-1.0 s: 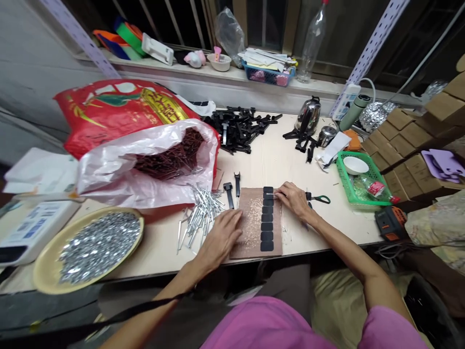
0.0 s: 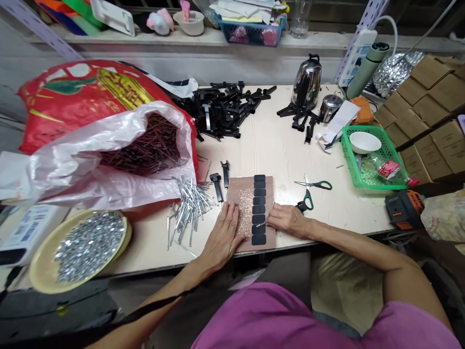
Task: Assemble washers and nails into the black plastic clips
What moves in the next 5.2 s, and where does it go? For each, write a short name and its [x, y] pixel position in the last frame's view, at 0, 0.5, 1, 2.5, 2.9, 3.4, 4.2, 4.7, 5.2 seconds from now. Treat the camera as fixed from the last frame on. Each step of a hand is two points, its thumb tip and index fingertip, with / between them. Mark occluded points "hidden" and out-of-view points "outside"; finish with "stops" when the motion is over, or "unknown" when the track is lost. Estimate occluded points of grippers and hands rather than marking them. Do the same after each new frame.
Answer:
black plastic clip: [217, 186] [217, 186] [217, 186] hidden [187, 208] [217, 204] [234, 198] [237, 204] [243, 206]
silver nail: hidden hidden hidden [135, 203] [110, 216] [137, 209] [173, 210] [179, 209] [185, 209]
left hand: [241, 232]/[238, 209] [242, 232]/[240, 207] [214, 227]/[208, 202] [81, 223]/[88, 228] [87, 220]/[102, 221] [115, 212]/[128, 215] [153, 212]/[165, 212] [162, 210]/[172, 210] [171, 210]/[180, 209]

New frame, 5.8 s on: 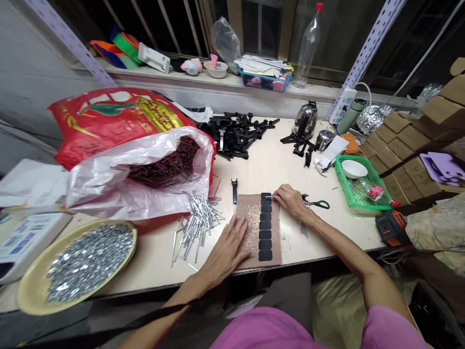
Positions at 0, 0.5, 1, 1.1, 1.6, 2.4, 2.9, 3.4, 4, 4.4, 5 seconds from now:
black plastic clip: [304, 198] [304, 205] [296, 206] [299, 230] [306, 214] [254, 274] hidden hidden hidden hidden hidden
silver nail: [268, 197] [267, 209] [265, 249] [264, 257] [268, 219] hidden hidden hidden hidden hidden hidden
silver nail: hidden hidden hidden hidden hidden hidden hidden hidden [174, 213] [140, 235] [161, 233]
left hand: [245, 248]/[247, 222] [245, 248]/[246, 223] [246, 248]/[248, 223] [246, 248]/[248, 224] [247, 247]/[248, 223] [237, 239]/[236, 217] [172, 228]/[179, 218] [93, 244]/[98, 248] [86, 246]/[84, 252] [122, 239]/[129, 241] [143, 235]/[151, 235]
right hand: [273, 193]/[273, 196] [273, 218]/[272, 221] [269, 216]/[269, 220] [270, 236]/[269, 240] [272, 219]/[273, 219] [242, 300]/[246, 300] [232, 200]/[237, 205] [220, 191]/[228, 198] [181, 215]/[170, 214] [156, 240]/[136, 237] [174, 236]/[168, 235]

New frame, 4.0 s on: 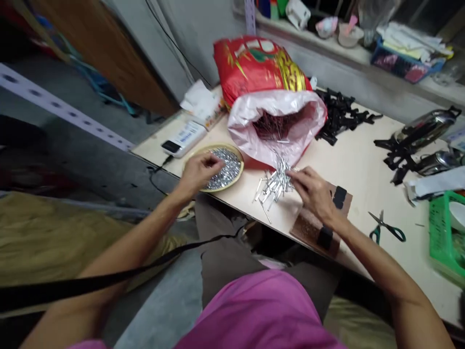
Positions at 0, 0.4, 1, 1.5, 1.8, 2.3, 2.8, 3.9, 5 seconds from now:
black plastic clip: hidden hidden hidden hidden [348, 229] [359, 233] [368, 234] [359, 240] [369, 240]
silver nail: [286, 172] [259, 175] [271, 182] [292, 191] [303, 197] [316, 207] [320, 208] [318, 216] [324, 219]
left hand: [224, 164]/[221, 167] [259, 173]/[253, 176] [271, 179]/[265, 179] [294, 190]/[289, 188] [305, 198]/[299, 196] [324, 210]/[309, 206] [326, 208]/[311, 205] [329, 218]/[311, 215] [331, 218]/[316, 217]
right hand: [291, 177]/[281, 171] [267, 185]/[256, 176] [276, 189]/[269, 185] [295, 193]/[293, 196] [304, 200]/[303, 200] [317, 207]/[313, 208] [324, 210]/[318, 207] [319, 216]/[317, 217] [329, 220]/[323, 217]

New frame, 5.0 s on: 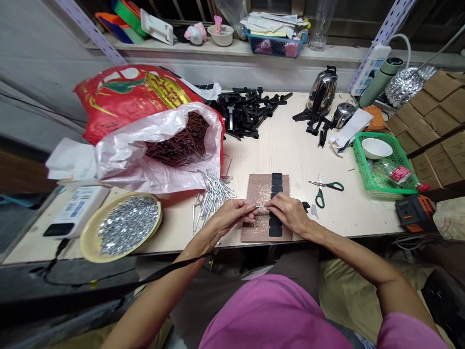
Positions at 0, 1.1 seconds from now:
left hand: [262, 205]/[255, 211] [258, 203]/[257, 184]

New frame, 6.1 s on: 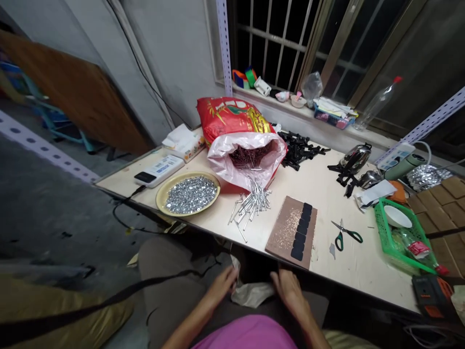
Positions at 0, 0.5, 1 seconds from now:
pale cloth: [251, 292] [274, 279] hidden
right hand: [271, 280]/[267, 269] [282, 206]/[273, 208] [288, 143]/[289, 139]

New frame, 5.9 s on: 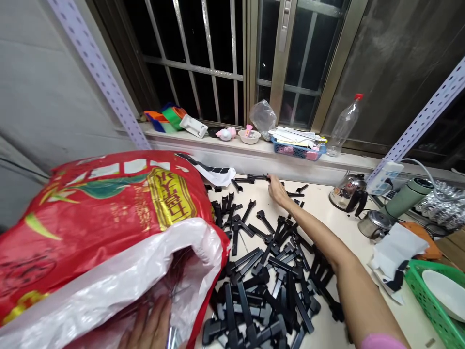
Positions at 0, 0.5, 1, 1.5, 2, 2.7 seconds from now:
pile of black plastic clips: [265, 276] [264, 277] [260, 280] [275, 282] [284, 284] [285, 287]
right hand: [272, 186]/[266, 177] [242, 183]/[243, 176] [218, 212]/[218, 208] [249, 240]/[248, 233] [254, 310]/[256, 303] [289, 295]/[279, 293]

